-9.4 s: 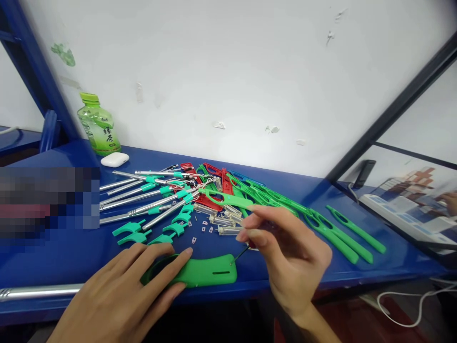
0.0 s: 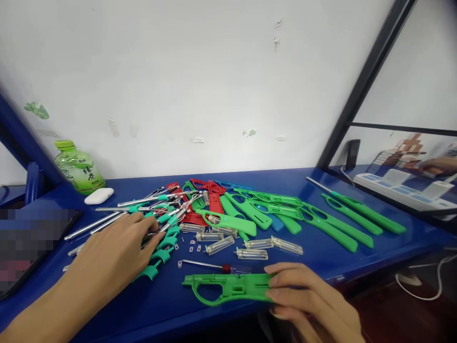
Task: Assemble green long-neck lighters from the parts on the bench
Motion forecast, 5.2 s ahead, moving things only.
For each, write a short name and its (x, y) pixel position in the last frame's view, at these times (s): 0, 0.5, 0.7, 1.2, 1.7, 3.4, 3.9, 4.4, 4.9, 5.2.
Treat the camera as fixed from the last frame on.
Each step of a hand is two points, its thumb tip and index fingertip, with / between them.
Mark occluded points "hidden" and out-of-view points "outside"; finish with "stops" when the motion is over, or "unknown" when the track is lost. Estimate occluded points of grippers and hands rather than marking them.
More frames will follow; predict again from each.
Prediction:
green lighter shell half: (234, 287) (215, 286) (214, 287) (213, 288) (212, 290) (206, 294) (205, 290) (203, 297) (201, 301) (203, 301)
metal neck tube with teal collar and wires: (163, 229) (157, 223) (148, 229) (153, 231) (160, 229) hidden hidden (149, 308) (140, 302) (138, 306)
left hand: (159, 229)/(155, 236) (150, 223)/(147, 231) (142, 223)/(140, 227) (150, 229)/(147, 235) (158, 227)/(155, 235) unknown
right hand: (282, 302)/(272, 301) (255, 305)/(246, 306) (253, 299)/(244, 302) (252, 298)/(244, 302) (262, 301)/(251, 292) (219, 320)/(202, 266) (219, 303)/(207, 285) (219, 310)/(207, 291) (219, 310)/(208, 300) (220, 309)/(209, 304)

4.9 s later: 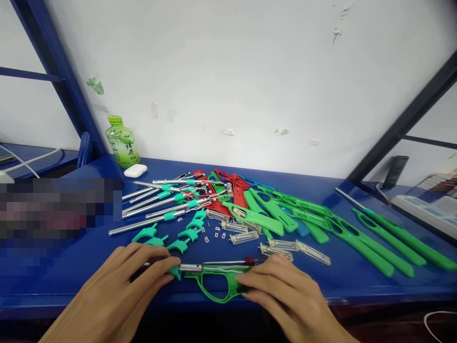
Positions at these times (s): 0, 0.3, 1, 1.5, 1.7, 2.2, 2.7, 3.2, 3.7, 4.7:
left hand: (166, 276)/(177, 263) (163, 285)/(175, 266) (167, 277)/(189, 269) (173, 278)/(189, 275) (171, 278)/(193, 270) (168, 277)/(194, 262) (165, 280)/(194, 266) (168, 279)/(193, 270) (194, 283)/(193, 262) (177, 272)/(193, 275)
right hand: (253, 293)/(237, 282) (253, 292)/(237, 286) (251, 289)/(237, 284) (254, 287)/(239, 285) (253, 286)/(239, 285) (253, 286)/(238, 284) (253, 285)/(239, 285) (252, 287)/(238, 287) (254, 285)/(239, 286) (258, 284)/(241, 285)

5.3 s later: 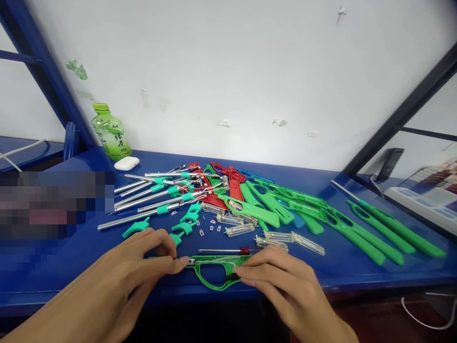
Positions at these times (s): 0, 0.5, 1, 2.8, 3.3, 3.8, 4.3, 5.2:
teal plastic trigger: (174, 239) (174, 239) (174, 239) (174, 239) (169, 241) (210, 268) (214, 271) (219, 271)

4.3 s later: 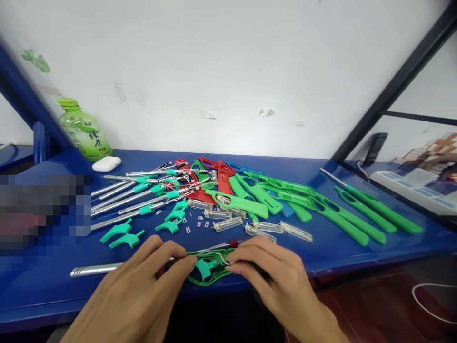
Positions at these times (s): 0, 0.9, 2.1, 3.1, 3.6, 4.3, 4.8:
teal plastic trigger: (204, 268) (207, 268) (211, 259) stops
left hand: (163, 268)/(192, 271) (187, 258)/(202, 266) (174, 252)/(206, 253) (169, 255)/(207, 255) (202, 265)/(210, 260) (201, 264)/(209, 255) (201, 265)/(210, 259)
right hand: (233, 262)/(226, 266) (229, 267)/(225, 269) (230, 262)/(224, 263) (230, 262)/(223, 264) (227, 261)/(224, 265) (227, 253)/(228, 267) (228, 263)/(225, 266)

